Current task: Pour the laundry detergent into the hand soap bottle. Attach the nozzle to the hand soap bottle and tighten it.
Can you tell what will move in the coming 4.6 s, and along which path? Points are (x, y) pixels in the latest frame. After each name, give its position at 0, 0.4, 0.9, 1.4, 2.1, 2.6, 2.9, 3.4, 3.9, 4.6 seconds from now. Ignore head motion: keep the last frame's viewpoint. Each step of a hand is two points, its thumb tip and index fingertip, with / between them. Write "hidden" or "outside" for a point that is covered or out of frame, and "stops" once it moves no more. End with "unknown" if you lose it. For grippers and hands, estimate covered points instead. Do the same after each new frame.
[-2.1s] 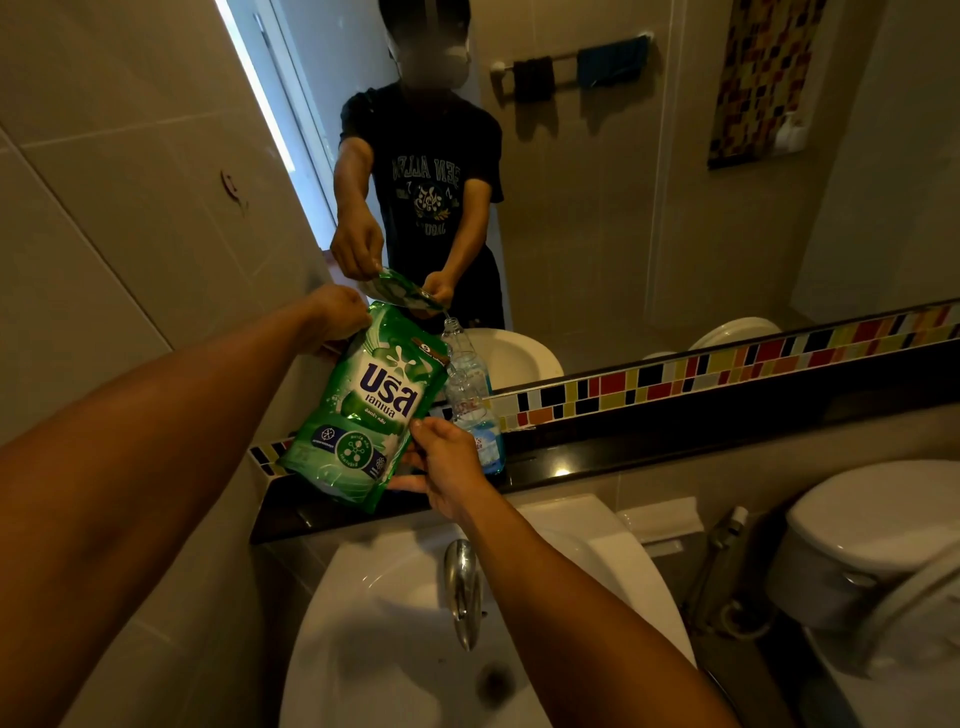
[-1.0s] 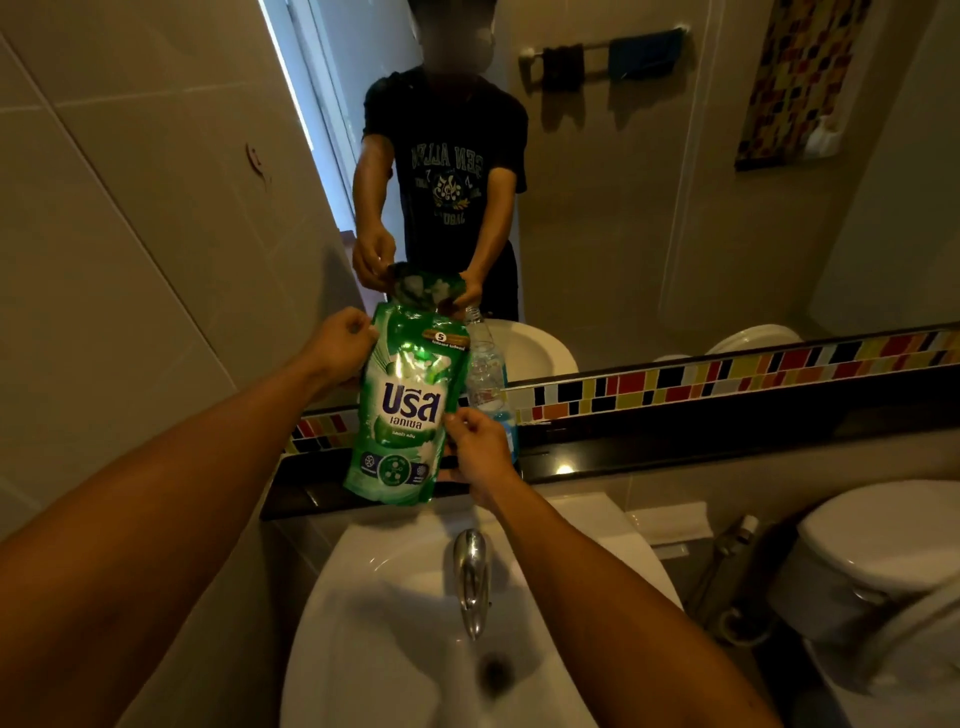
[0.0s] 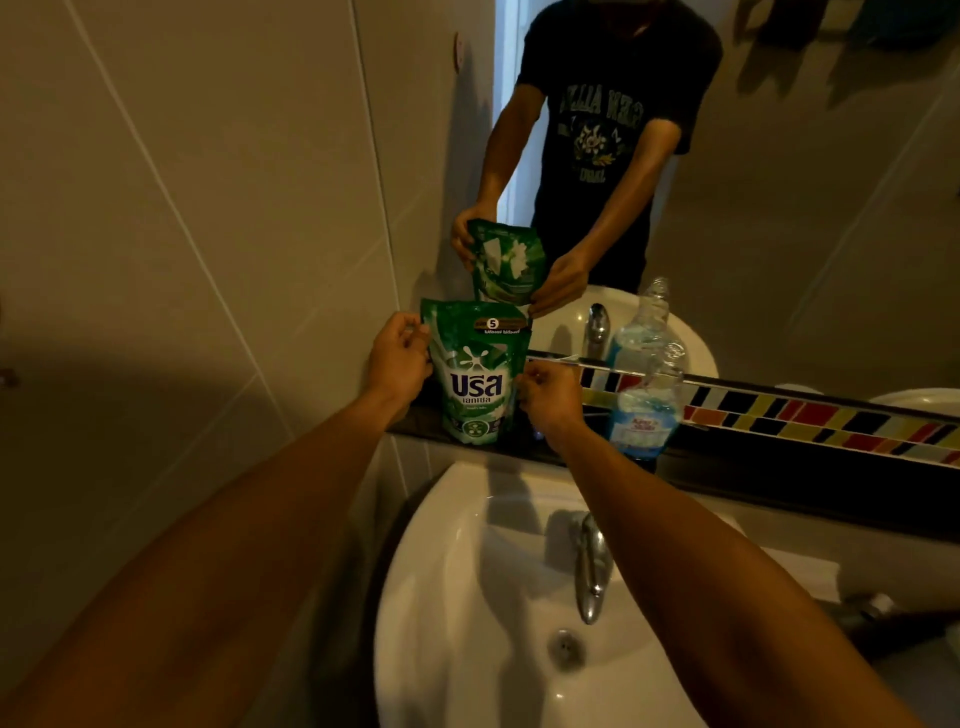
green detergent refill pouch: (475, 375) (449, 364) stops
clear bottle with blue label: (648, 414) (648, 414) (648, 414) (648, 414) (648, 414) (645, 410) (648, 408) (684, 413) (732, 424) (768, 429)
white and blue spray nozzle: hidden hidden hidden (558, 420) (558, 420) (560, 413) (555, 416) (531, 340) (573, 185) (616, 151)
left hand: (421, 330)/(430, 333) (394, 327)/(403, 327) (393, 330)/(398, 324) (518, 412)/(487, 393) (585, 425)/(559, 403) (574, 422)/(552, 409) (564, 426)/(543, 420) (542, 354)/(526, 340) (597, 192)/(565, 165) (642, 162)/(611, 123)
right hand: (523, 384)/(509, 383) (495, 367)/(485, 366) (495, 376)/(492, 363) (565, 436)/(581, 407) (661, 445)/(700, 397) (654, 393)/(659, 372) (657, 389)/(660, 374) (691, 383)/(692, 367) (718, 388)/(727, 368) (757, 394)/(759, 375)

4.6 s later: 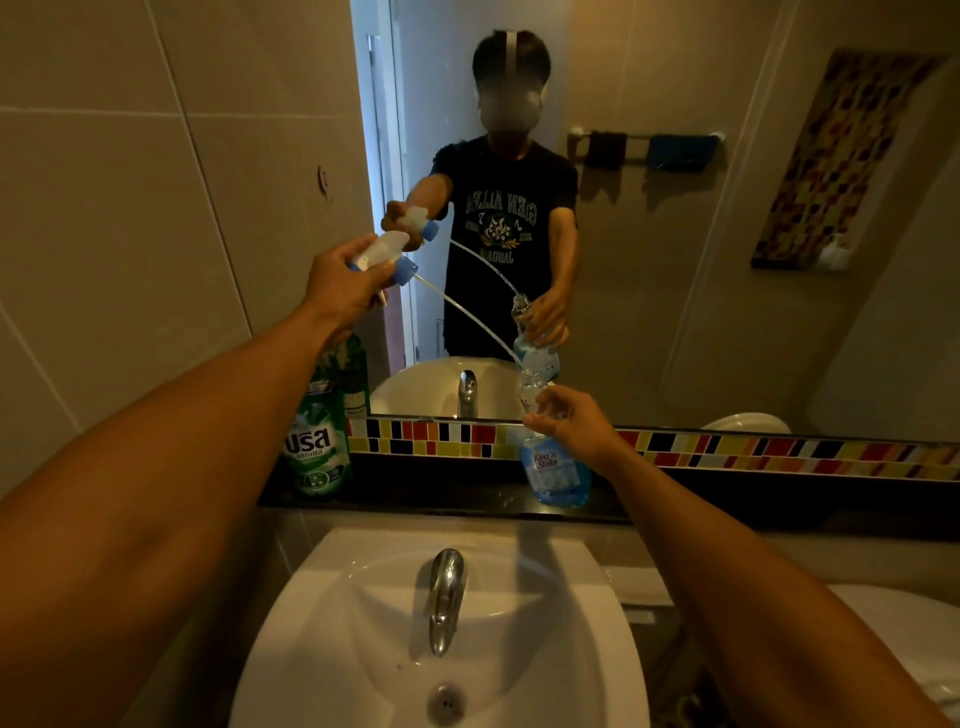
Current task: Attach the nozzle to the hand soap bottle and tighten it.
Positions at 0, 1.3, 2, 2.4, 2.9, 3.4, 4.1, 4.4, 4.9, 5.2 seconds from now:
clear bottle with blue label: (552, 449) (502, 436) (500, 440) (502, 443) (503, 441) (507, 435) stops
white and blue spray nozzle: (384, 255) (460, 327) (473, 327) (475, 331) (474, 333) (473, 330) (465, 327) stops
left hand: (400, 262)/(384, 237) (471, 351)/(452, 329) (485, 351)/(472, 334) (491, 358)/(474, 336) (494, 353)/(484, 345) (486, 354)/(484, 346) (489, 349)/(480, 341) stops
right hand: (527, 419)/(533, 406) (473, 399)/(473, 383) (473, 397)/(476, 381) (476, 400)/(480, 385) (478, 400)/(481, 383) stops

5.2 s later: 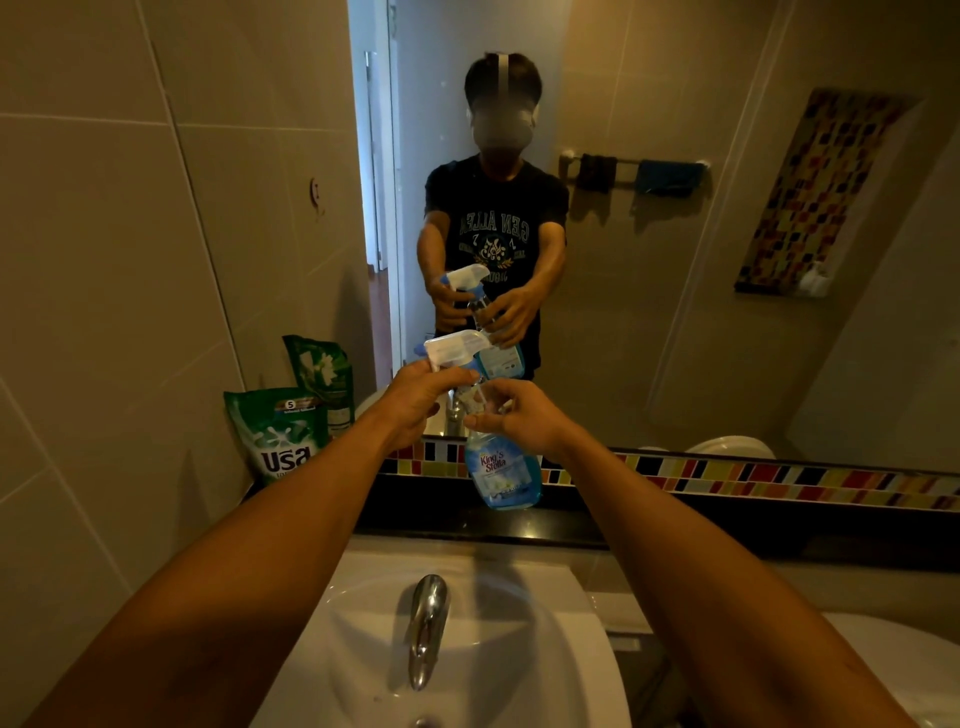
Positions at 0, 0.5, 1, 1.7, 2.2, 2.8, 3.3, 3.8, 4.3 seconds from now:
clear bottle with blue label: (498, 453) (495, 454) (496, 457) (494, 462) (495, 474) (489, 460) (494, 463) (503, 475) (502, 471)
white and blue spray nozzle: (454, 350) (453, 351) (457, 347) (457, 352) (463, 361) (477, 366) (502, 381) (509, 408) (507, 403)
left hand: (475, 372)/(467, 360) (471, 379)/(462, 365) (473, 368)/(453, 350) (473, 377)/(456, 355) (471, 393)/(468, 368) (462, 401)/(464, 388) (467, 452)/(476, 457) (479, 465)/(486, 469) (480, 463)/(486, 465)
right hand: (468, 417)/(469, 399) (466, 419)/(466, 402) (464, 415)/(466, 400) (465, 420)/(467, 408) (472, 435)/(470, 423) (476, 430)/(479, 419) (490, 439)/(494, 411) (501, 456)/(504, 427) (501, 452)/(505, 425)

